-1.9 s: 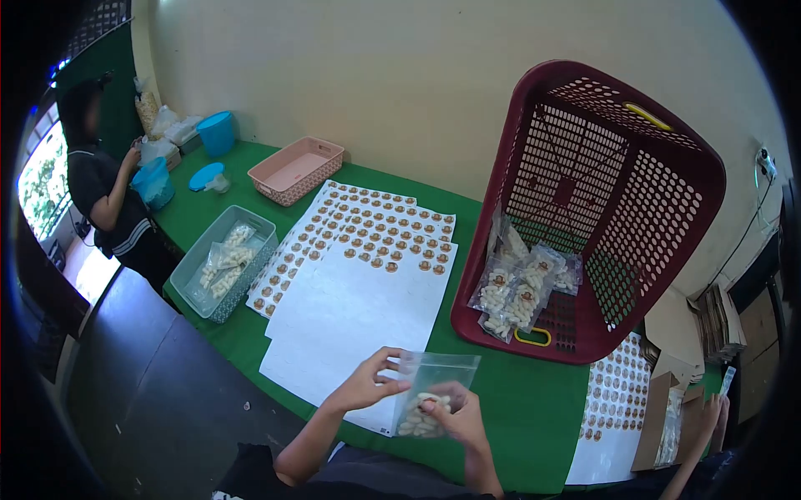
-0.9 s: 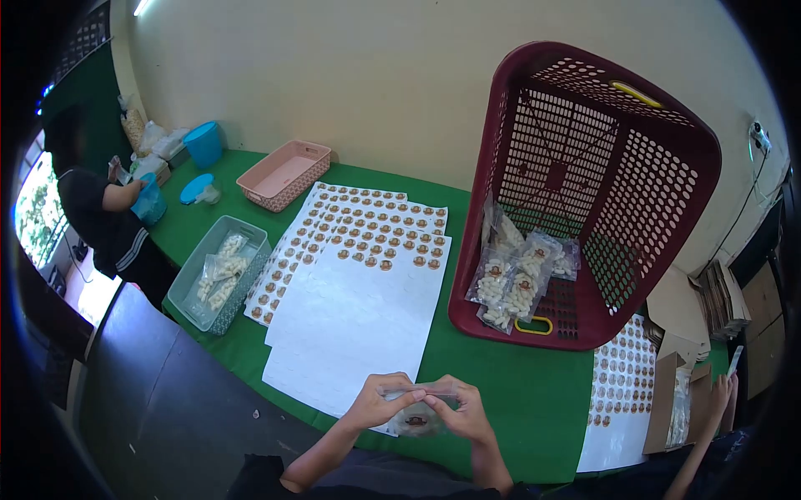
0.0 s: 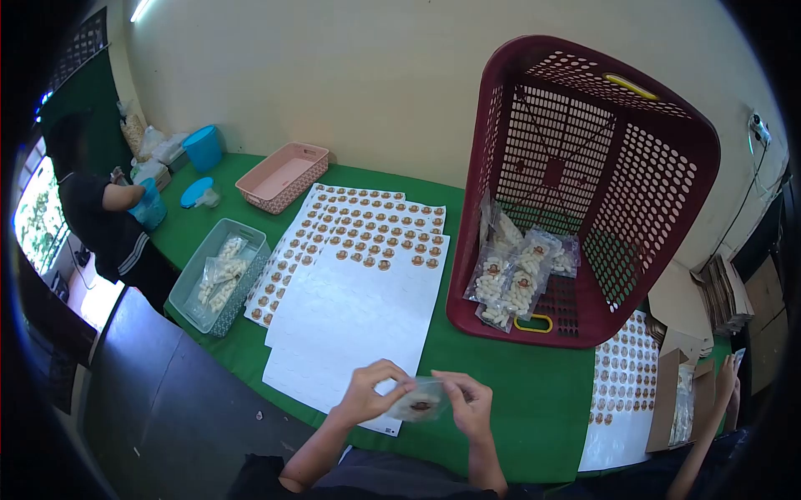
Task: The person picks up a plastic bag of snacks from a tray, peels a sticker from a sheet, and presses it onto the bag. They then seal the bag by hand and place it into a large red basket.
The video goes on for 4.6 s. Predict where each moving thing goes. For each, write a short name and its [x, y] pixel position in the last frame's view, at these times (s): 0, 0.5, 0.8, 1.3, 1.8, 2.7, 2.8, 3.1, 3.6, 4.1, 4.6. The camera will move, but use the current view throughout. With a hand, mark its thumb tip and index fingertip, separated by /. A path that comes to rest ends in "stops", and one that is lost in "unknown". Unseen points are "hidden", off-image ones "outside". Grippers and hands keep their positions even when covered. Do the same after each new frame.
clear zip bag of white snacks: [419, 400] [434, 376] [426, 382] [424, 385] [419, 358] [505, 301] [511, 288] stops
clear zip bag of white snacks: [225, 269] [225, 269] [225, 269] [225, 269] [225, 269] [225, 269] [225, 269] [225, 269] [225, 269] [222, 263] [260, 325]
left hand: [414, 392]/[405, 389] [423, 395]/[416, 354] [407, 376]/[421, 368] [416, 374]/[405, 382] [433, 386]/[416, 350] [357, 372]/[349, 352] [342, 374]/[333, 357] [294, 382]/[286, 370] [191, 293]/[200, 289] [210, 265]/[211, 264] [239, 320]/[233, 285]
right hand: [447, 383]/[441, 376] [460, 378]/[457, 363] [460, 377]/[466, 368] [446, 386]/[455, 397] [454, 363]/[445, 363] [497, 329]/[513, 318] [503, 314]/[519, 304] [478, 333]/[501, 322] [326, 371]/[333, 355] [313, 373]/[323, 361] [248, 348]/[276, 331]

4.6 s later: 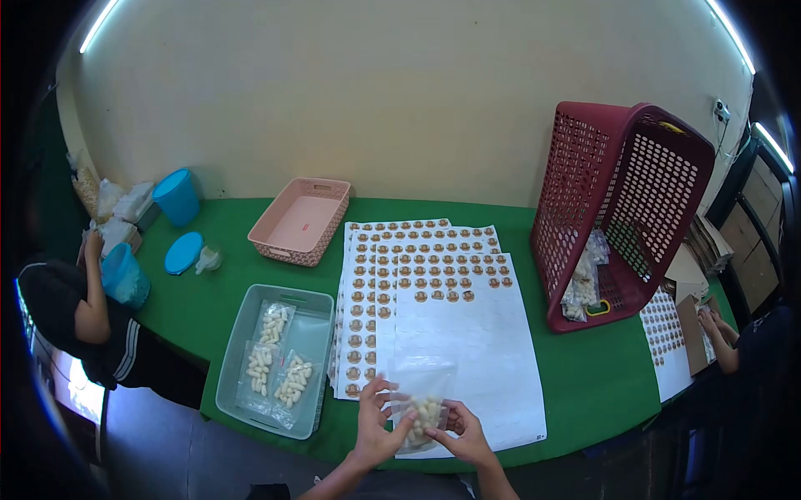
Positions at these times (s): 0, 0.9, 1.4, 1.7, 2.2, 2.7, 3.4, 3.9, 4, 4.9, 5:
clear zip bag of white snacks: [422, 406] [356, 371] [377, 384] [432, 384] [448, 415] [447, 425] [499, 404] [559, 379] [568, 378] [569, 382] [570, 384]
round brown logo sticker: [468, 296] [468, 294] [481, 322] [468, 393] [459, 429] [449, 430] [498, 410] [526, 403] [532, 401] [568, 388] [572, 391]
left hand: [418, 414]/[390, 379] [369, 382]/[360, 372] [372, 386]/[369, 371] [425, 393]/[430, 377] [443, 429]/[449, 410] [450, 439]/[446, 418] [507, 419]/[500, 408] [566, 398]/[557, 382] [582, 400]/[572, 382] [569, 380]/[566, 380] [578, 379]/[567, 369]
right hand: [425, 437]/[439, 403] [461, 321]/[469, 302] [484, 330]/[491, 323] [473, 409]/[478, 402] [462, 446]/[465, 439] [463, 444]/[458, 431] [506, 410]/[496, 403] [572, 383]/[558, 382] [577, 382]/[567, 392] [583, 386]/[578, 380] [582, 389]/[578, 383]

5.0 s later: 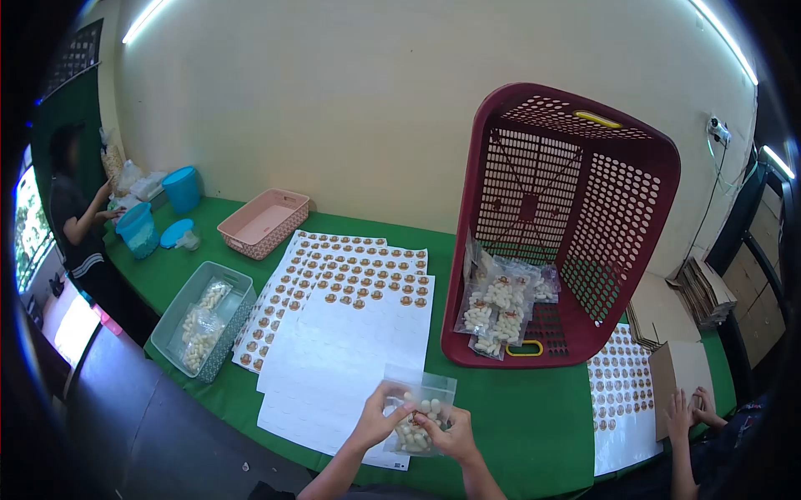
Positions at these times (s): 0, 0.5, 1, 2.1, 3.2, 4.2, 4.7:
clear zip bag of white snacks: [418, 411] [413, 423] [415, 430] [427, 412] [433, 411] [423, 411] [425, 410]
round brown logo sticker: [417, 419] [409, 433] [415, 437] [426, 419] hidden [422, 421] [425, 417]
left hand: [412, 403]/[408, 389] [407, 401]/[408, 401] [415, 410]/[416, 411] [406, 402]/[404, 401] [415, 410]/[421, 413] [419, 410]/[415, 397] [421, 418]/[417, 398]
right hand: [418, 417]/[420, 411] [402, 434]/[406, 424] [428, 415]/[425, 403] [451, 403]/[450, 400] [441, 409]/[433, 408] [442, 408]/[463, 383] [429, 411]/[428, 403]

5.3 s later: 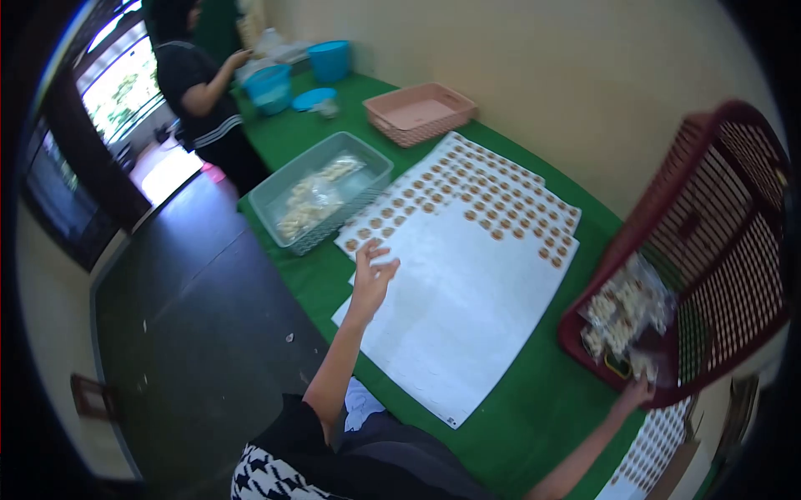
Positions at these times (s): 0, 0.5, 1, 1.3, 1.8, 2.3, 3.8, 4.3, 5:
clear zip bag of white snacks: [308, 212] [313, 200] [315, 233] [425, 325] [427, 324] [428, 324] [511, 374] [518, 388] [542, 378]
round brown logo sticker: [497, 234] [497, 234] [497, 234] [497, 234] [497, 234] [482, 253] [529, 390] [526, 401] [535, 389]
stack of white sticker sheets: [457, 278] [457, 278] [457, 278] [445, 295] [460, 281] stops
left hand: [396, 262]/[377, 242] [318, 216]/[300, 194] [306, 237]/[309, 223] [399, 305]/[432, 309] [402, 304]/[438, 311] [404, 305]/[436, 310] [516, 391]/[518, 363] [517, 403]/[517, 382] [529, 393]/[520, 365]
right hand: [639, 373]/[649, 377] [602, 398]/[623, 396] [446, 387]/[463, 363] [433, 410]/[442, 389] [474, 284]/[480, 265] [471, 279]/[480, 261] [511, 419]/[527, 403] [516, 401]/[509, 399] [533, 385]/[534, 374]

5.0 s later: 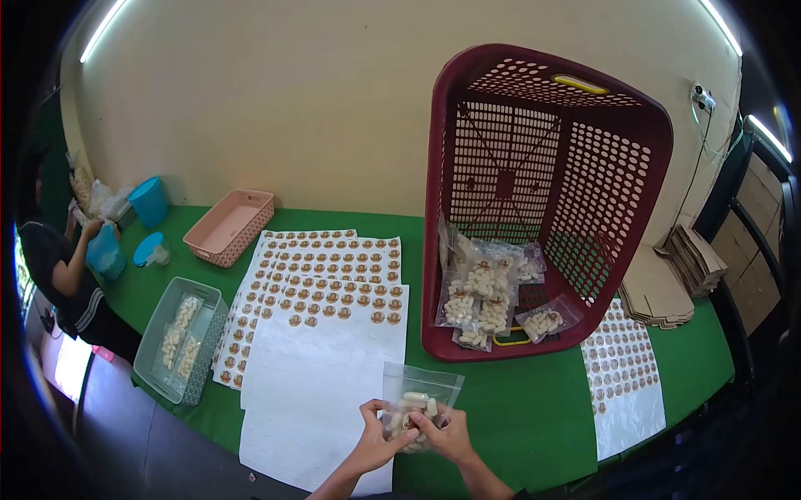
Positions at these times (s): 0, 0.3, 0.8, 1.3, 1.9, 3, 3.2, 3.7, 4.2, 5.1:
clear zip bag of white snacks: [418, 407] [413, 407] [396, 429] [396, 425] [387, 426] [405, 398] [411, 424] [408, 421] [407, 425] [395, 415]
round brown logo sticker: [412, 421] [398, 428] [379, 437] [377, 412] [390, 422] hidden hidden hidden hidden [418, 388]
left hand: [410, 427]/[391, 408] [404, 424]/[396, 410] [388, 407]/[395, 408] [388, 404]/[391, 403] [385, 400]/[383, 397] [395, 416]/[391, 388] [394, 419]/[397, 421] [395, 411]/[394, 410] [390, 412]/[381, 408] [400, 415]/[398, 408]
right hand: [413, 417]/[411, 407] [409, 420]/[406, 410] [391, 439]/[389, 431] [403, 420]/[401, 400] [403, 411]/[404, 406] [406, 431]/[404, 412] [418, 419]/[420, 398] [414, 429]/[412, 422] [429, 416]/[417, 412] [411, 412]/[399, 420]

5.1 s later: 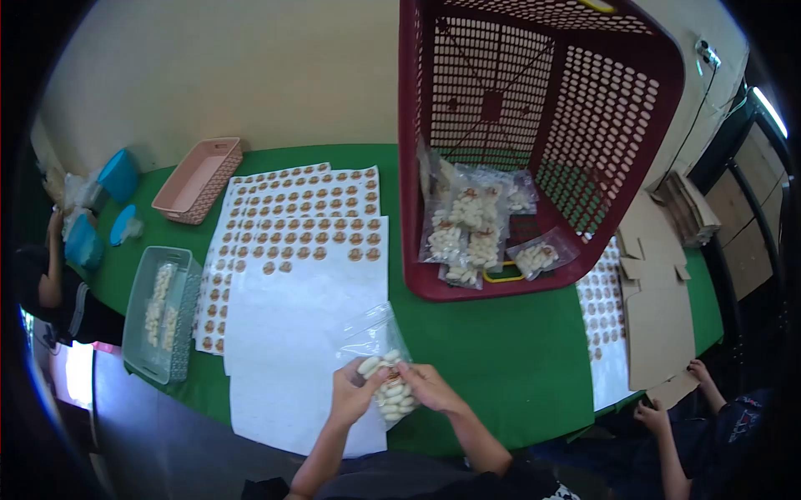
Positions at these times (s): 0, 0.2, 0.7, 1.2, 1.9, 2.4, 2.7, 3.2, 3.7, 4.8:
clear zip bag of white snacks: [380, 370] [368, 366] [535, 252] [532, 246] stops
clear zip bag of white snacks: hidden hidden hidden hidden hidden [153, 326] [151, 326] [154, 316] [254, 348] [379, 262]
round brown logo sticker: [389, 374] [372, 375] hidden hidden hidden hidden hidden hidden hidden hidden
round brown logo sticker: [355, 254] [355, 254] [355, 254] [355, 254] [355, 254] [355, 254] [355, 254] [356, 252] [346, 311] [417, 286]
left hand: [385, 372]/[383, 363] [366, 369]/[361, 351] [305, 361]/[295, 349] [338, 368]/[319, 350] [254, 337]/[247, 329] [174, 343]/[159, 337] [170, 339]/[153, 331] [155, 321]/[153, 324] [226, 364]/[193, 341] [384, 289]/[353, 245]
right hand: [398, 366]/[386, 375] [403, 392]/[393, 382] [526, 278]/[545, 275] [345, 305]/[346, 275] [357, 270]/[355, 252] [353, 271]/[355, 244] [353, 273]/[353, 246] [358, 279]/[358, 251] [348, 376]/[365, 305] [435, 297]/[432, 271]

